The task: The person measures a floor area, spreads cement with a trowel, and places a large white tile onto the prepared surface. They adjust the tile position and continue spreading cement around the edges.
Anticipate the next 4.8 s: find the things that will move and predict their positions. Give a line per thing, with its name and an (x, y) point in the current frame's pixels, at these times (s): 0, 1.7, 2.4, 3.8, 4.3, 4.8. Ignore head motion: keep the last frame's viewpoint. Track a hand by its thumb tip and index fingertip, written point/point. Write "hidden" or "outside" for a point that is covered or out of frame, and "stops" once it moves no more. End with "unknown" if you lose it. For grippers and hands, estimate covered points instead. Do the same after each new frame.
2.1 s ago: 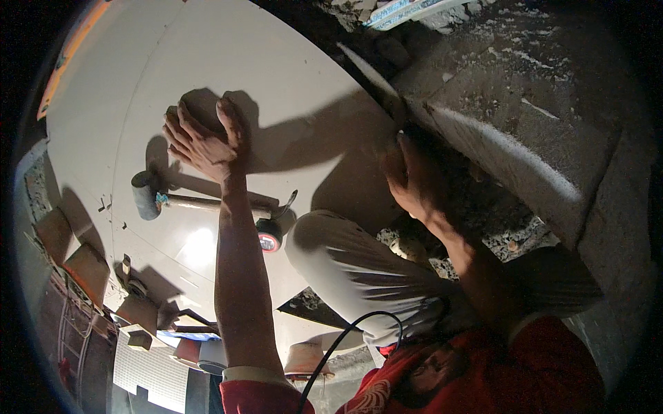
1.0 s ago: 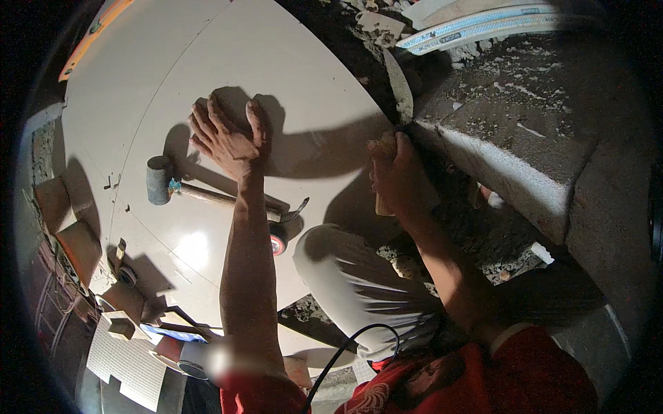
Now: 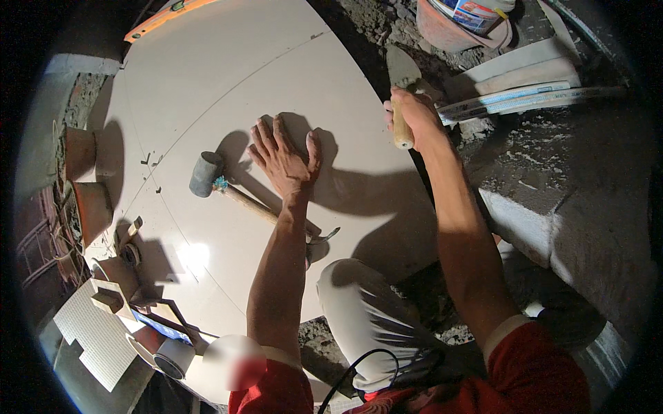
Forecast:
wooden-handled trowel: (402, 93) (458, 273) (464, 348) (536, 375) (540, 389) (520, 402)
left hand: (312, 136)/(275, 118) (430, 412)/(427, 391) outside unknown
right hand: (390, 88)/(388, 94) (468, 307)/(469, 275) (482, 355)/(489, 348) (557, 383)/(565, 363) (531, 404)/(538, 384) outside/(513, 405)

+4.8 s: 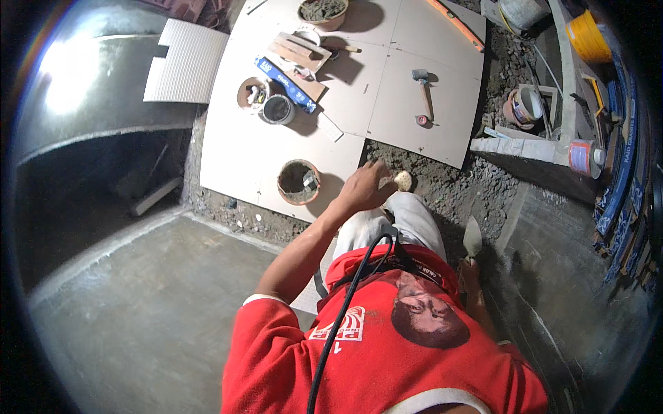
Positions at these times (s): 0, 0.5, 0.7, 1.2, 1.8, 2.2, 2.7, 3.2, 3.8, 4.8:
wooden-handled trowel: (471, 252) (486, 181) (467, 88) (331, 5) (330, 10) (361, 22) (431, 143) (458, 251) (473, 238) outside
orange bucket of cement: (323, 12) (323, 12) (323, 12) (323, 12) (326, 13) (352, 29) (413, 136) (446, 224) (467, 221) (472, 222)
left hand: (397, 188)/(387, 177) (358, 155)/(345, 140) (347, 136)/(332, 116) (335, 84)/(315, 73) (328, 82)/(313, 73) (323, 89)/(309, 81) (330, 111)/(316, 90) (327, 129)/(318, 104) (339, 129)/(325, 106) (334, 60)/(319, 60)
right hand: (459, 263)/(462, 263) (477, 191)/(480, 193) (459, 100)/(472, 89) (319, 10)/(326, 10) (317, 5)/(324, 11) (343, 22)/(346, 27) (410, 133)/(409, 138) (457, 237)/(453, 237) (470, 231)/(464, 232) outside

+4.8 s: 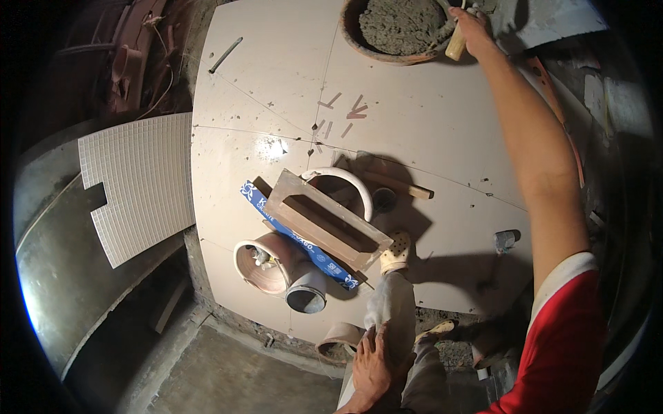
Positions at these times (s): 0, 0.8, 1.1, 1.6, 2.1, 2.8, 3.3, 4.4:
wooden-handled trowel: (468, 16) (526, 153) (515, 331) (476, 410) (479, 410) (489, 389) (472, 375) (498, 352)
orange bucket of cement: (399, 26) (453, 142) (475, 324) (469, 394) (469, 393) (473, 374) (459, 369) (423, 358)
left hand: (412, 357)/(382, 325) (386, 356)/(380, 333) (392, 357)/(378, 335) (403, 384)/(388, 367) (399, 407)/(392, 395) outside/(378, 407) outside outside/(422, 412)
right hand: (448, 6)/(465, 9) (500, 165)/(498, 172) (496, 338)/(493, 335) (462, 413)/outside (471, 409)/(466, 410) (478, 390)/(476, 392) (461, 383)/(463, 378) (490, 355)/(495, 351)

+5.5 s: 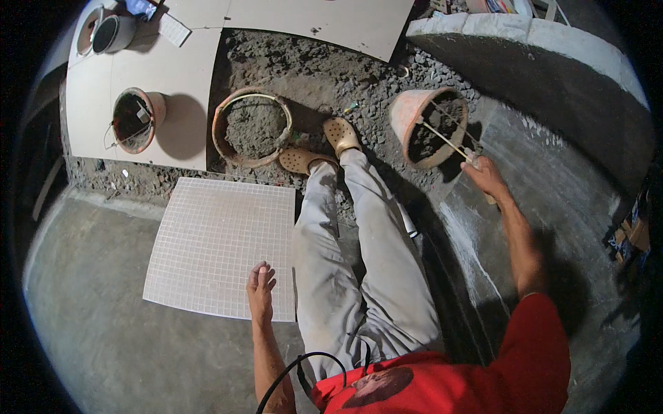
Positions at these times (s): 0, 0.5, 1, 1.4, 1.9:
wooden-handled trowel: (477, 164) (467, 109) (300, 78) (266, 112) (273, 181)
orange bucket of cement: (430, 126) (442, 105) hidden hidden hidden
orange bucket of cement: (252, 127) (252, 127) (251, 128) (237, 156) (257, 242)
left hand: (263, 267)/(265, 262) (280, 275)/(285, 271) (382, 254)/(365, 256) (420, 233)/(396, 242) (361, 242)/(360, 227)
right hand: (462, 163)/(474, 170) (466, 118)/(474, 112) (290, 94)/(297, 97) (256, 121)/(265, 125) (287, 195)/(307, 194)

